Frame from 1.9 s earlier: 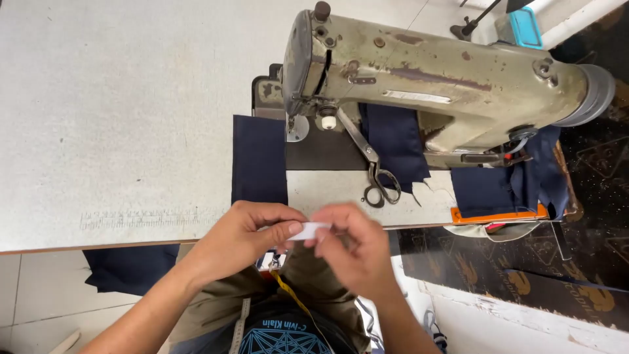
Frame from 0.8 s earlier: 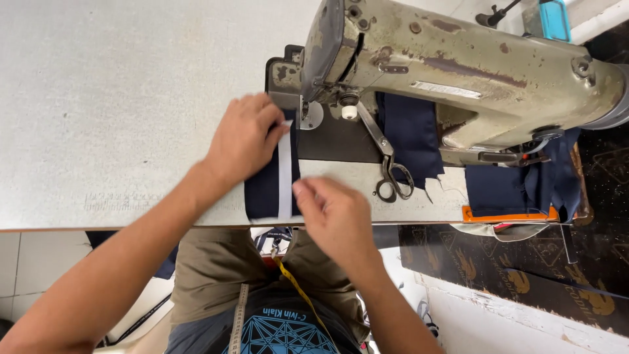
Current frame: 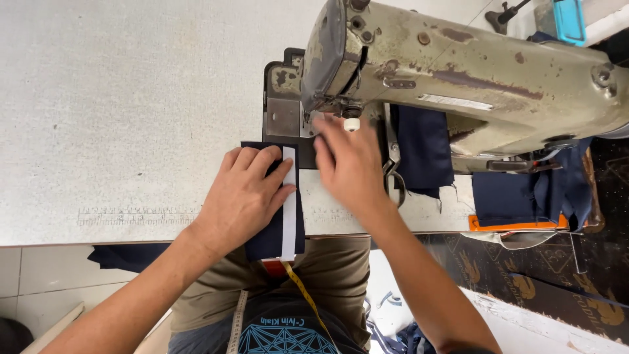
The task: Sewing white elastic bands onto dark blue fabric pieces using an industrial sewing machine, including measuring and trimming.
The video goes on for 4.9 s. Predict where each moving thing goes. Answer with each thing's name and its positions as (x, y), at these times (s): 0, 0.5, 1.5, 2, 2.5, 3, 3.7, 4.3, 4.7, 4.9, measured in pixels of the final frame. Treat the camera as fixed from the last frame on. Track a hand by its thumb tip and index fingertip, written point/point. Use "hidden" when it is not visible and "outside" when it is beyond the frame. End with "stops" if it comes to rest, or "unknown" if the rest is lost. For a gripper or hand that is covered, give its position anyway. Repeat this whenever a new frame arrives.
dark blue fabric piece: (273, 205) (277, 198) (280, 168) (281, 168) (283, 177) (282, 175) (280, 144) (280, 108) (281, 86) (282, 75)
white elastic strip: (289, 204) (295, 199) (299, 171) (300, 168) (301, 170) (303, 169) (302, 151) (303, 116) (301, 98) (301, 111)
left hand: (291, 186)/(290, 164) (294, 189)/(292, 157) (301, 164)/(297, 129) (300, 191)/(292, 153) (293, 207)/(285, 172) (296, 206)/(292, 173) (299, 193)/(296, 171) (299, 158)/(297, 133) (297, 138)/(297, 112) (297, 125)/(297, 100)
right hand: (317, 137)/(314, 124) (295, 199)/(296, 174) (318, 96)/(322, 78) (308, 214)/(304, 188) (292, 249)/(295, 220) (298, 249)/(298, 222) (296, 237)/(300, 204) (294, 204)/(302, 169) (292, 184)/(302, 146) (297, 182)/(304, 145)

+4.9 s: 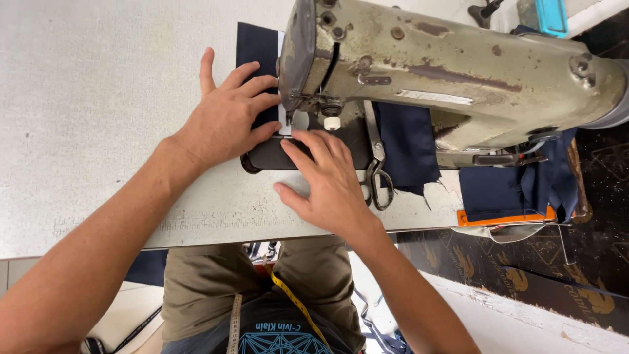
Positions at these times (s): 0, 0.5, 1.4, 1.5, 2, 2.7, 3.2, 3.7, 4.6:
dark blue fabric piece: hidden hidden hidden hidden (516, 199) (523, 195) (435, 186) (397, 198) (241, 187)
dark blue fabric piece: hidden hidden hidden hidden hidden hidden (437, 161) (420, 166) (354, 145)
dark blue fabric piece: (489, 193) (489, 193) (489, 193) (489, 193) (500, 196) (479, 199) (453, 202) stops
left hand: (279, 125)/(278, 100) (268, 132)/(266, 96) (308, 211)/(326, 197) (322, 214)/(341, 206) (344, 221)/(369, 215) (474, 217)/(486, 199) (421, 179)/(417, 173) (416, 218)/(414, 142) (216, 152)/(235, 144)
right hand: (279, 183)/(285, 145) (501, 206)/(504, 196) (504, 206)/(485, 201) (501, 204)/(486, 200) (496, 191)/(503, 220) (526, 185)/(522, 187) (479, 164)/(484, 179) (473, 164)/(464, 161) (308, 205)/(301, 207)

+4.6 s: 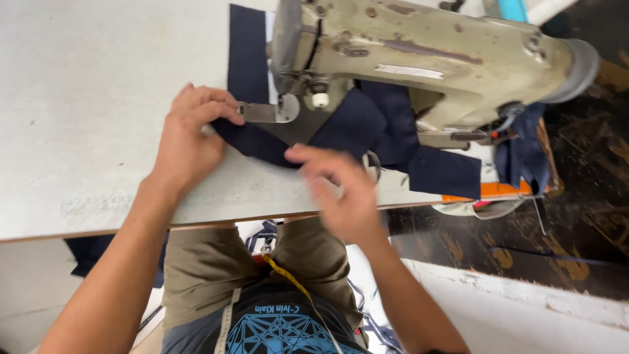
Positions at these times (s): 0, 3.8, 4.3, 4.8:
dark blue fabric piece: (255, 141) (236, 152) stops
white elastic strip: hidden hidden (542, 157) (625, 135)
right hand: (309, 173)/(303, 174) (533, 164)/(542, 158) (537, 157)/(541, 156) (622, 159)/(610, 161)

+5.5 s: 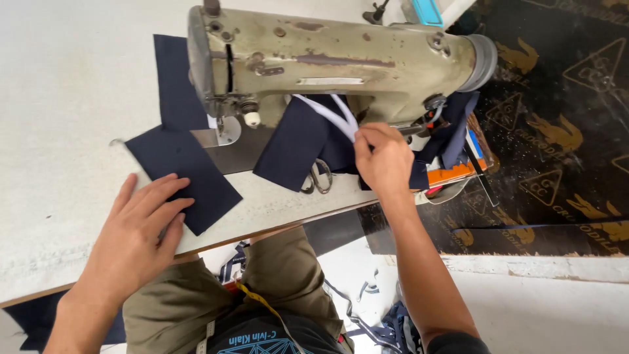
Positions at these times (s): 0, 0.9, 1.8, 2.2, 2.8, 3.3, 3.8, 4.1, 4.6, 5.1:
dark blue fabric piece: (185, 177) (185, 177) (185, 177) (197, 188) (209, 212) (207, 210) (206, 201) (202, 190) (200, 184) (193, 177)
white elastic strip: (329, 116) (304, 169) (223, 172) (235, 199) (208, 183) (205, 172) (201, 164) (204, 156) (204, 162) (209, 173)
white elastic strip: (334, 118) (312, 165) (323, 168) stops
white elastic strip: (346, 113) (304, 134) (342, 177) stops
left hand: (179, 219)/(191, 204) (223, 203)/(227, 180) (229, 161)/(239, 158) (190, 170)/(187, 157) (196, 173)/(199, 160) (196, 172)/(206, 163) (197, 161)/(207, 150) (199, 150)/(208, 138) (205, 160)/(209, 146) (228, 208)/(221, 192)
right hand: (361, 136)/(358, 138) (336, 144)/(334, 143) (291, 163)/(285, 144) (246, 173)/(241, 169) (223, 173)/(216, 168) (222, 172)/(216, 168) (215, 169)/(213, 157) (215, 160)/(214, 147) (234, 214)/(228, 198) (238, 234)/(230, 218)

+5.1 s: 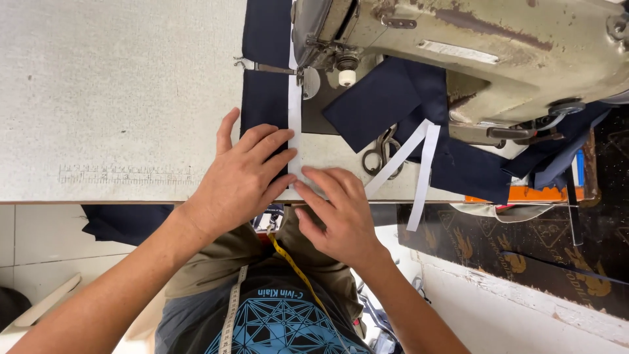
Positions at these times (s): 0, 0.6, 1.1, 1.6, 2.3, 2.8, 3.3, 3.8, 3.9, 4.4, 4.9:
dark blue fabric piece: (265, 130) (265, 91) (265, 59) (266, 32) (266, 24) stops
dark blue fabric piece: (371, 103) (371, 103) (371, 103) (371, 103) (283, 145) (278, 156) (274, 153) (276, 101) (278, 158) (266, 159) (266, 159)
white elastic strip: (295, 135) (290, 90) (290, 58) (290, 36) (292, 27) stops
white elastic strip: (397, 158) (397, 158) (397, 158) (397, 158) (397, 158) (397, 158) (393, 159) (402, 158) (394, 162) (306, 186) (294, 168)
left hand: (296, 174)/(292, 154) (291, 142)/(288, 121) (292, 111)/(290, 85) (291, 86)/(290, 57) (269, 155)/(273, 135) (253, 208)/(260, 196) (250, 104)/(253, 111) (271, 163)/(281, 153) (277, 189)/(280, 174) (308, 140)/(306, 143) (287, 108)/(290, 108)
right hand: (298, 204)/(295, 185) (286, 187)/(293, 152) (287, 156)/(295, 117) (304, 137)/(313, 103) (283, 219)/(290, 188) (354, 202)/(364, 179) (359, 206)/(362, 187) (385, 192)/(379, 181) (396, 188)/(389, 175) (306, 166)/(320, 108) (294, 189)/(287, 178)

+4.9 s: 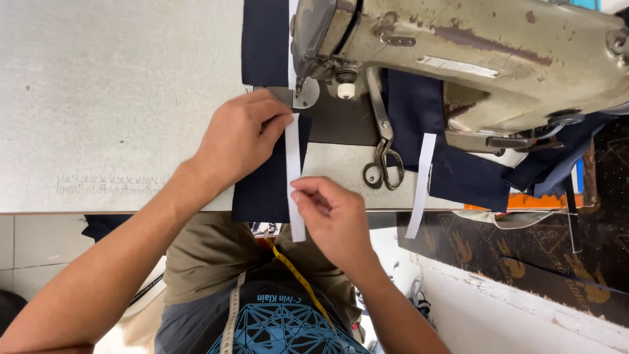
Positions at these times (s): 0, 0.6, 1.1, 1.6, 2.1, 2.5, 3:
dark blue fabric piece: (267, 177) (271, 172) (269, 174) (267, 154) (267, 133) stops
white elastic strip: (294, 177) (293, 180) (294, 177) (293, 153) (294, 138) stops
left hand: (287, 117)/(290, 117) (299, 121)/(297, 120) (303, 124)/(298, 123) (292, 110)/(291, 96) (293, 151)/(286, 120) (282, 186)/(273, 154) (272, 202)/(273, 182)
right hand: (294, 199)/(287, 188) (294, 196)/(290, 183) (292, 194)/(298, 162) (292, 171)/(294, 138) (292, 216)/(289, 196) (293, 224)/(290, 206) (292, 226)/(288, 204)

